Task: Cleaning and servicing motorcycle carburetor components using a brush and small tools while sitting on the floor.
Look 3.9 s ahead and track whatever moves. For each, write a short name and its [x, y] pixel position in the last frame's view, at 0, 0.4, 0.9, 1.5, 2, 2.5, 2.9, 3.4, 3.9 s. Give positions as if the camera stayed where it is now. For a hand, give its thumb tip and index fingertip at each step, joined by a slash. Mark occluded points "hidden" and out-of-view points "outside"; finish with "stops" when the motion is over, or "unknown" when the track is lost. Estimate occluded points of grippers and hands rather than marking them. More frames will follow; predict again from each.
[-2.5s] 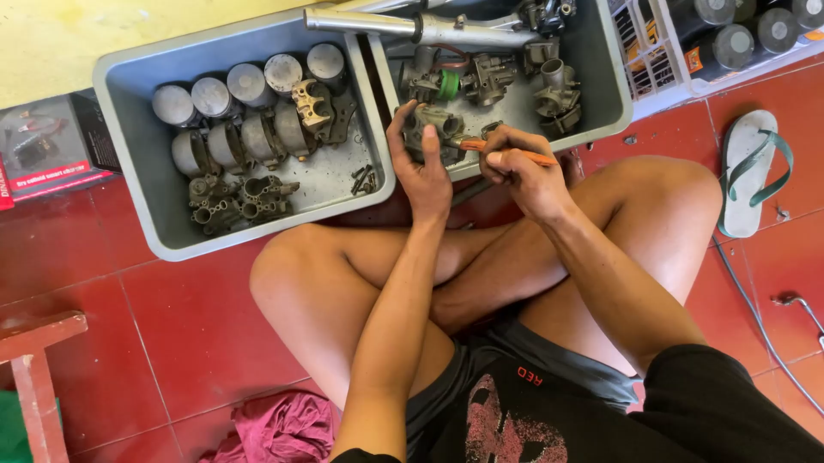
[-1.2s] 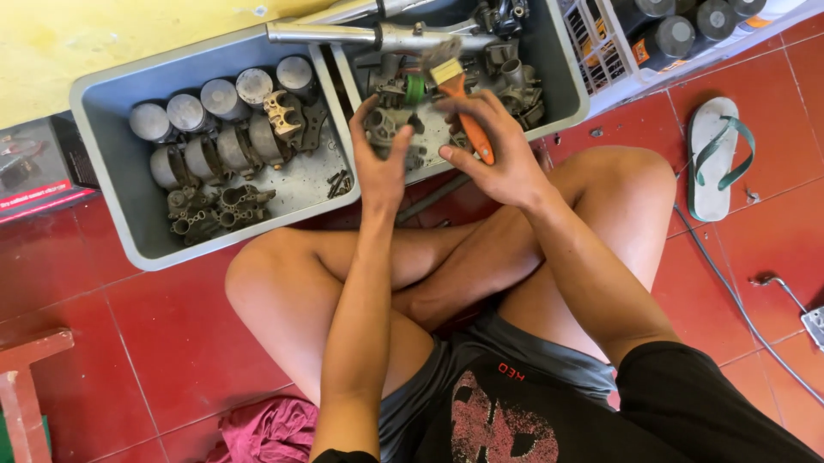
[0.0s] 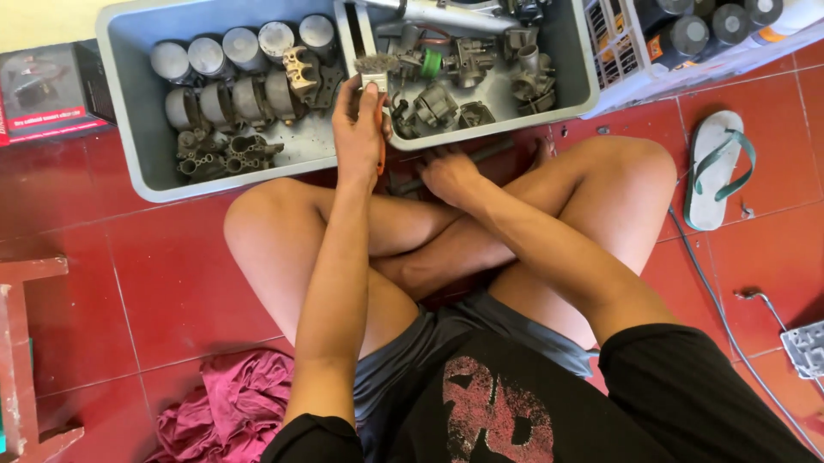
orange-handled paintbrush: [379, 109] [365, 99] [383, 83] [393, 81] [396, 87] [387, 73] [378, 73] stops
wooden-handled hammer: [451, 167] [481, 165] [437, 74] [437, 65] [488, 47] [435, 81] [436, 77] [429, 82] [442, 64]
left hand: [370, 89]/[369, 76] [355, 83]/[352, 65] [374, 80]/[372, 54] [381, 74]/[385, 51] [395, 76]/[378, 51] [397, 78]/[381, 61] [391, 80]/[369, 61] [396, 83]/[373, 64] [392, 86]/[373, 67]
right hand: [424, 172]/[428, 168] [460, 179]/[463, 156] [451, 96]/[447, 75] [450, 93]/[449, 73] [491, 75]/[485, 54] [440, 103]/[441, 81] [443, 103]/[444, 81] [435, 104]/[438, 86] [442, 92]/[449, 70]

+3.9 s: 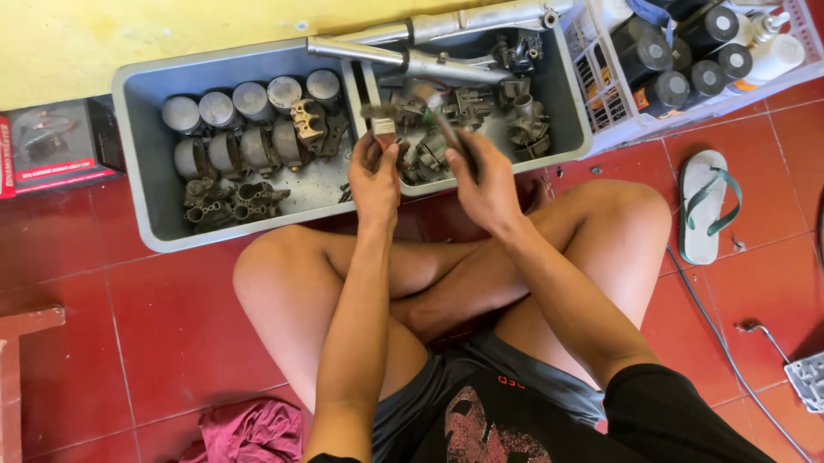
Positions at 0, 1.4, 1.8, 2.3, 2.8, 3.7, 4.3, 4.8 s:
orange-handled paintbrush: [385, 139] [391, 135] [394, 142] [397, 143] [372, 137] [389, 151] [559, 85] [553, 80]
grey metal carburetor body: [425, 156] [425, 156] [425, 156] [425, 156] [425, 156] [425, 156] [435, 154] [415, 132]
wooden-handled hammer: [448, 134] [426, 153] [434, 144] [448, 143] [444, 151] [435, 218] [447, 225] [447, 225]
left hand: [396, 147]/[377, 130] [397, 145]/[386, 127] [399, 145]/[386, 124] [401, 146]/[390, 122] [375, 139]/[361, 121] [385, 136]/[377, 143] [446, 169]/[425, 139] [401, 145]/[400, 118]
right hand: [447, 156]/[453, 136] [434, 173]/[430, 146] [443, 164]/[439, 136] [450, 163]/[446, 131] [450, 172]/[446, 143] [443, 223]/[447, 219] [551, 118]/[569, 77] [586, 128]/[551, 68]

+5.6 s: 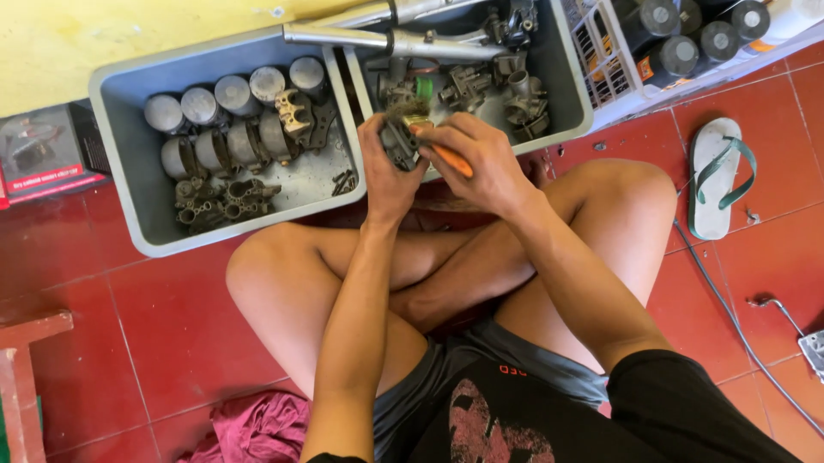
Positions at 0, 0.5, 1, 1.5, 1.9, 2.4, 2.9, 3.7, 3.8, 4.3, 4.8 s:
orange-handled paintbrush: [431, 141] [436, 158] [436, 169] [419, 166] [460, 142] [447, 145] [440, 145] [444, 131] [437, 143] [446, 135] [491, 107]
grey metal carburetor body: [400, 141] [404, 133] [395, 135] [400, 128] [379, 137] [393, 131] [389, 125] [400, 155] [392, 151] [403, 152] [402, 139]
left hand: [429, 147]/[390, 115] [432, 139]/[390, 111] [355, 118]/[397, 111] [387, 123]/[379, 101] [344, 136]/[356, 114] [399, 135]/[377, 119] [402, 138]/[376, 121] [375, 141]/[389, 127] [364, 139]/[379, 123] [380, 137]/[395, 124] [388, 144]/[369, 102]
right hand: [423, 148]/[420, 134] [433, 168]/[431, 161] [436, 181]/[433, 167] [414, 171]/[408, 157] [455, 148]/[457, 138] [446, 160]/[436, 150] [463, 154]/[462, 150] [444, 129]/[434, 124] [434, 144]/[428, 140] [445, 134]/[435, 128] [490, 116]/[479, 106]

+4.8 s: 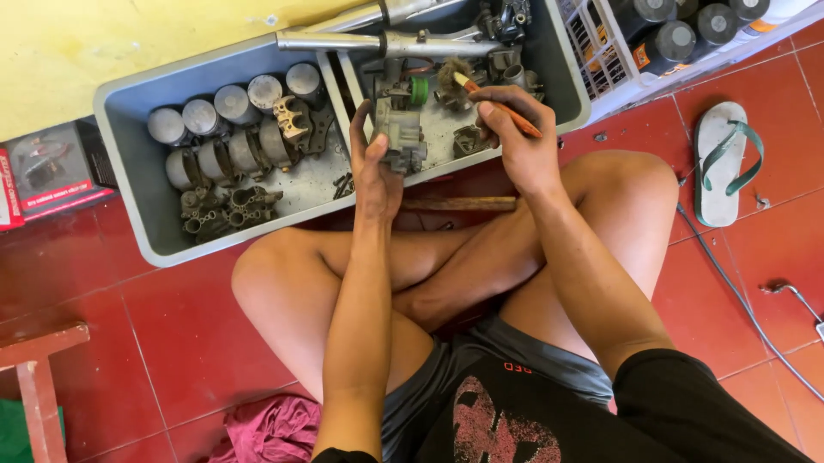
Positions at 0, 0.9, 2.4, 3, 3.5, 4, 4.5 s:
orange-handled paintbrush: [487, 100] [451, 124] [449, 137] [453, 134] [458, 132] [470, 140] [479, 133]
left hand: [386, 142]/[367, 101] [365, 132]/[380, 113] [359, 139]/[363, 120] [371, 139]/[371, 122] [378, 145]/[377, 126] [363, 140]/[363, 122] [358, 136]/[371, 115]
right hand: [486, 109]/[475, 99] [450, 122]/[437, 118] [424, 143]/[438, 129] [409, 138]/[432, 126] [418, 137]/[435, 125] [433, 145]/[435, 133] [449, 126]/[451, 103]

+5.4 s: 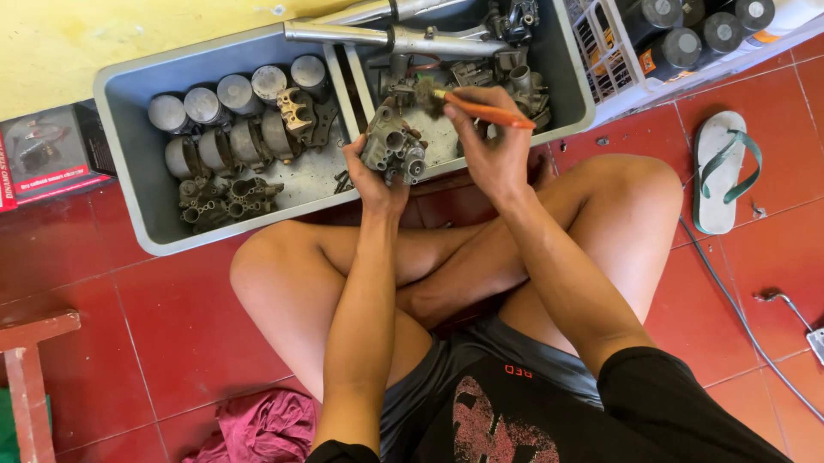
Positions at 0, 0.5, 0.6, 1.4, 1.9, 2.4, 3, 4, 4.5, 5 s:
orange-handled paintbrush: [472, 108] [443, 154] [446, 136] [393, 149] [318, 120] [309, 139] [318, 119] [325, 185] [336, 205] [327, 186]
grey metal carburetor body: [393, 147] [388, 140] [394, 142] [374, 140] [278, 142] [291, 160] [264, 172] [311, 178] [319, 197] [316, 200]
left hand: [359, 131]/[378, 116] [354, 133]/[363, 110] [373, 135]/[371, 110] [322, 144]/[388, 129] [264, 151]/[254, 126] [248, 165]/[243, 154] [262, 156]/[261, 154] [261, 176]/[258, 173] [278, 205]/[277, 192] [282, 203]/[283, 199]
right hand: [446, 106]/[455, 94] [416, 161]/[424, 158] [421, 143]/[425, 143] [375, 184]/[357, 99] [284, 128]/[286, 114] [296, 179]/[282, 137] [286, 144]/[279, 116] [309, 196]/[342, 166] [347, 205]/[346, 206] [328, 199]/[320, 182]

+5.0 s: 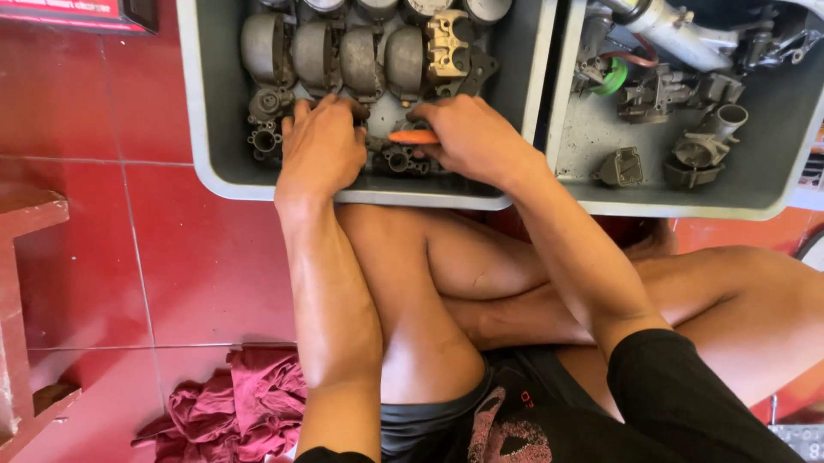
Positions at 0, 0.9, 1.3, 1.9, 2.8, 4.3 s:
orange-handled paintbrush: [427, 136] [435, 128] [432, 136] [423, 154] [415, 125] outside
grey metal carburetor body: [406, 149] [414, 128] [416, 138] [418, 146] [393, 144] [391, 129]
left hand: [360, 134]/[358, 123] [346, 138]/[356, 117] [354, 129]/[355, 120] [353, 129]/[356, 121] [352, 121]/[357, 114] [429, 89]/[418, 94]
right hand: [423, 155]/[418, 123] [438, 128]/[458, 89] [437, 144]/[459, 117] [438, 177]/[436, 136] [422, 139]/[428, 141] outside

